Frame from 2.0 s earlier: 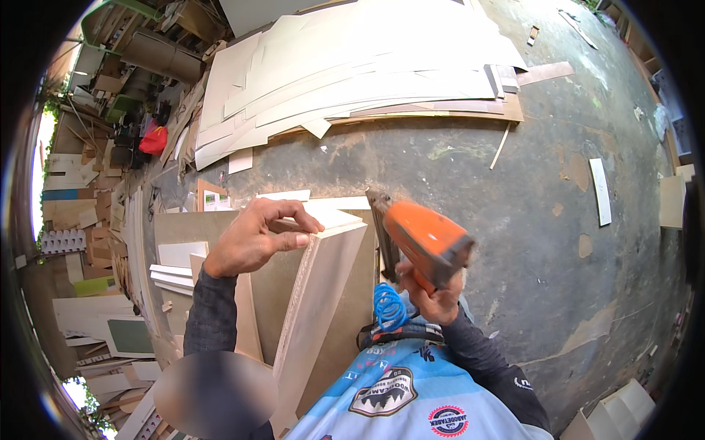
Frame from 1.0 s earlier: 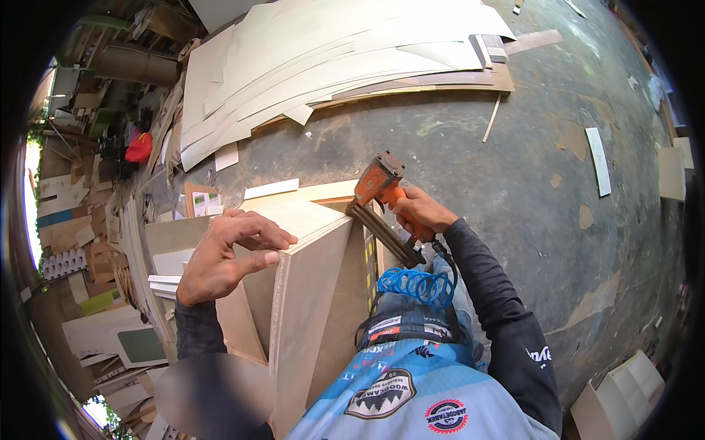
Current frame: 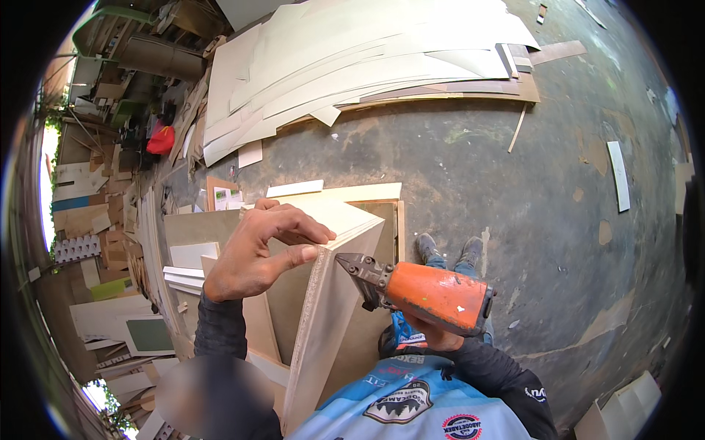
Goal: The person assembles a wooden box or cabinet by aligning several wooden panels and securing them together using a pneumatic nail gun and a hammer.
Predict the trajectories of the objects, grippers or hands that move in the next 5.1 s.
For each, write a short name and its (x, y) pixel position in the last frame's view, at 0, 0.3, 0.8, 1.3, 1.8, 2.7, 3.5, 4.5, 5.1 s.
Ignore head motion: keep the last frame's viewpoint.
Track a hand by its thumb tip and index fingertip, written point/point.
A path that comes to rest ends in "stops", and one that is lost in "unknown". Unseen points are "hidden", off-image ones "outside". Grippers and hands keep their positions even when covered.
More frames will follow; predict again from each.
orange pneumatic nail gun: (424, 295) (422, 290) (419, 288) (417, 287) (419, 283) (417, 284) (413, 283) stops
L-shaped plywood assembly: (328, 302) (328, 302) (324, 307) (323, 313) stops
blue coiled air hose: (403, 328) (394, 333) (384, 342) (381, 347) (382, 346) (384, 347) (385, 346) stops
left hand: (317, 252)/(321, 243) (317, 252)/(314, 240) (315, 251)/(311, 217) (318, 252)/(313, 222) (321, 254)/(317, 220) (315, 249)/(318, 221) (313, 251)/(312, 221) stops
right hand: (402, 320)/(399, 298) (397, 320)/(391, 300) (399, 314)/(391, 315) (394, 313)/(394, 323) (398, 311)/(393, 309) (397, 314)/(395, 317) (393, 316)/(389, 300) stops

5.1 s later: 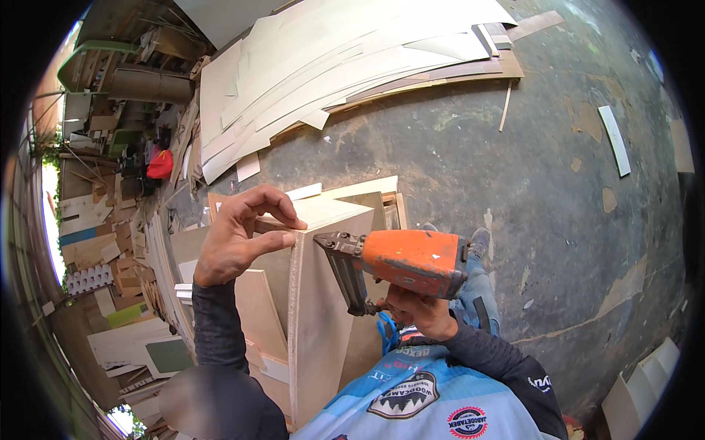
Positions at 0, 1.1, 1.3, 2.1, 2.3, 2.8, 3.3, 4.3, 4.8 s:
orange pneumatic nail gun: (401, 264) (411, 186) (400, 191) (429, 201) (456, 220) (413, 242) stops
L-shaped plywood assembly: (315, 302) (330, 267) (329, 266) (328, 274) (327, 274) (327, 285) stops
blue coiled air hose: (388, 330) (404, 284) (403, 286) (405, 288) (412, 299) (392, 338) (391, 335) (393, 338) (395, 340)
left hand: (297, 241)/(290, 215) (312, 261)/(316, 233) (311, 263)/(316, 234) (308, 262)/(315, 232) (307, 259)/(315, 229) (306, 253)/(310, 221) stops
right hand: (390, 297)/(385, 284) (380, 204)/(423, 188) (368, 213)/(412, 193) (410, 211)/(421, 211) (447, 230)/(443, 230) (407, 258)/(398, 252) (403, 255)/(399, 251) (402, 256)/(395, 252) (399, 264)/(390, 257)

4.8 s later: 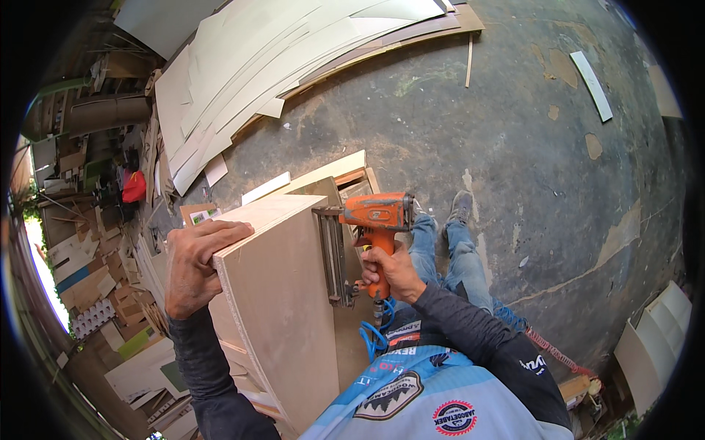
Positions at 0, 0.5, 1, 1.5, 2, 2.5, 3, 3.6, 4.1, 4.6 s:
orange pneumatic nail gun: (372, 223) (371, 223) (369, 225) (364, 231) (363, 232) (355, 243) (353, 245) (357, 244) (361, 242) (437, 165)
blue coiled air hose: (374, 334) (374, 334) (376, 336) (375, 337) (374, 338) (372, 339) (370, 340) (370, 339) (372, 340) (386, 282)
right hand: (365, 252)/(355, 246) (365, 253)/(357, 248) (362, 258)/(354, 251) (357, 269)/(347, 255) (357, 270)/(347, 257) (351, 282)/(338, 264) (347, 284)/(338, 268) (351, 282)/(342, 266) (353, 281)/(342, 262) (429, 171)/(431, 178)

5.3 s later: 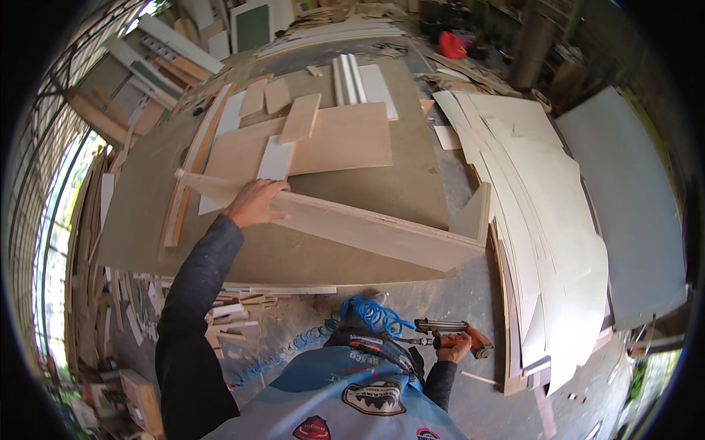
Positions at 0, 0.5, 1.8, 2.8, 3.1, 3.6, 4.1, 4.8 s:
orange pneumatic nail gun: (454, 335) (449, 349) (469, 329) (484, 273) (469, 274) (474, 265) (474, 279) (458, 305)
L-shaped plywood assembly: (352, 228) (355, 220) (322, 247) (326, 264) stops
large white-faced plywood panel: (325, 143) (325, 143) (325, 143) (325, 143) (325, 143) (317, 144) (303, 131) (324, 105)
short white laminated board: (275, 159) (275, 159) (275, 159) (275, 159) (275, 159) (275, 159) (258, 141) hidden
blue coiled air hose: (358, 313) (355, 325) (353, 309) (376, 325) (368, 331) (403, 337) (431, 348) (409, 350)
left hand: (287, 219)/(285, 192) (302, 208)/(296, 185) (266, 253)/(257, 225) (470, 303)/(464, 285) (462, 305)/(454, 292) (484, 291)/(473, 287) (494, 306)/(488, 303) (478, 329)/(469, 325)
right hand: (464, 333)/(460, 338) (453, 344)/(450, 343) (471, 328)/(470, 333) (477, 277)/(470, 283) (507, 250)/(507, 256) (358, 186)/(343, 162) (334, 148)/(330, 143) (346, 81)/(343, 75)

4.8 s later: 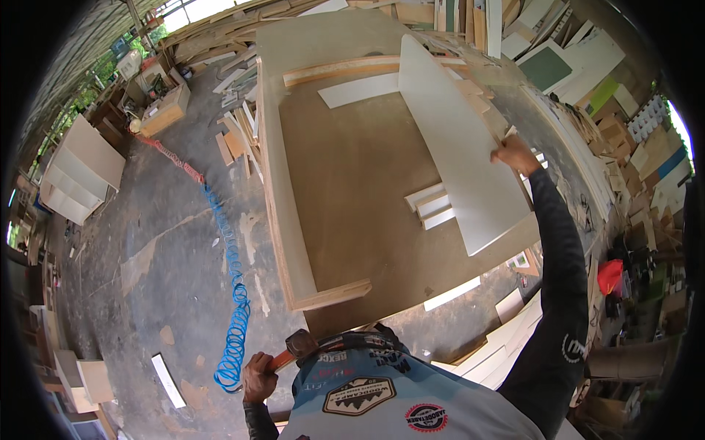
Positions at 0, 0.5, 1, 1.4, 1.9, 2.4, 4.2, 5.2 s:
orange pneumatic nail gun: (293, 350) (270, 355) (274, 346) (273, 348) (286, 346) (289, 347) (399, 361) (438, 259)
large white-faced plywood panel: (457, 148) (452, 156) (389, 164) (356, 169) (353, 187) (344, 186) (339, 191) (344, 199)
blue coiled air hose: (238, 308) (230, 323) (227, 317) (231, 313) (231, 311) (239, 314) (294, 335) (392, 336)
left hand: (272, 373)/(272, 363) (255, 383)/(251, 369) (255, 370)/(254, 357) (257, 374)/(255, 360) (261, 368)/(262, 353) (263, 367)/(264, 354) (371, 374)/(368, 358) (366, 278)/(372, 231)
right hand: (492, 158)/(500, 154) (479, 149)/(484, 136) (406, 149)/(422, 138) (375, 166)/(383, 159) (358, 167)/(366, 161) (344, 170)/(347, 162) (367, 380)/(367, 367) (440, 246)/(432, 258)

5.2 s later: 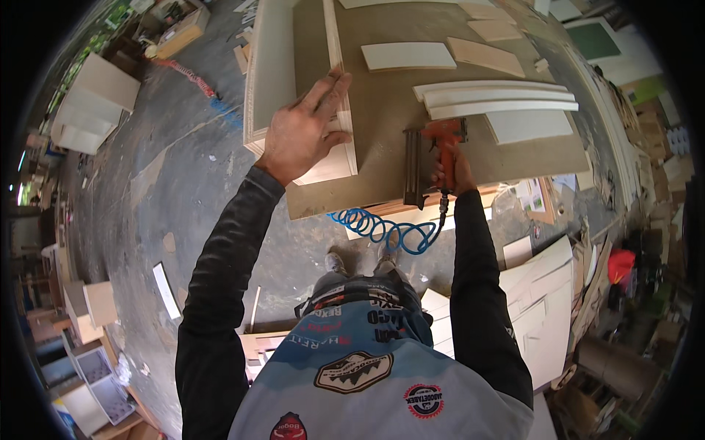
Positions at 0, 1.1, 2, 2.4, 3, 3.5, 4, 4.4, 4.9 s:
left hand: (345, 137)/(350, 77) (339, 145)/(348, 82) (341, 143)/(347, 81) (340, 142)/(345, 83) (338, 145)/(347, 85) stops
right hand: (449, 146)/(440, 157) (351, 180)/(354, 148) (380, 161)/(379, 144) (385, 169)/(393, 158) (348, 179)/(357, 165) (350, 182)/(357, 169) stops

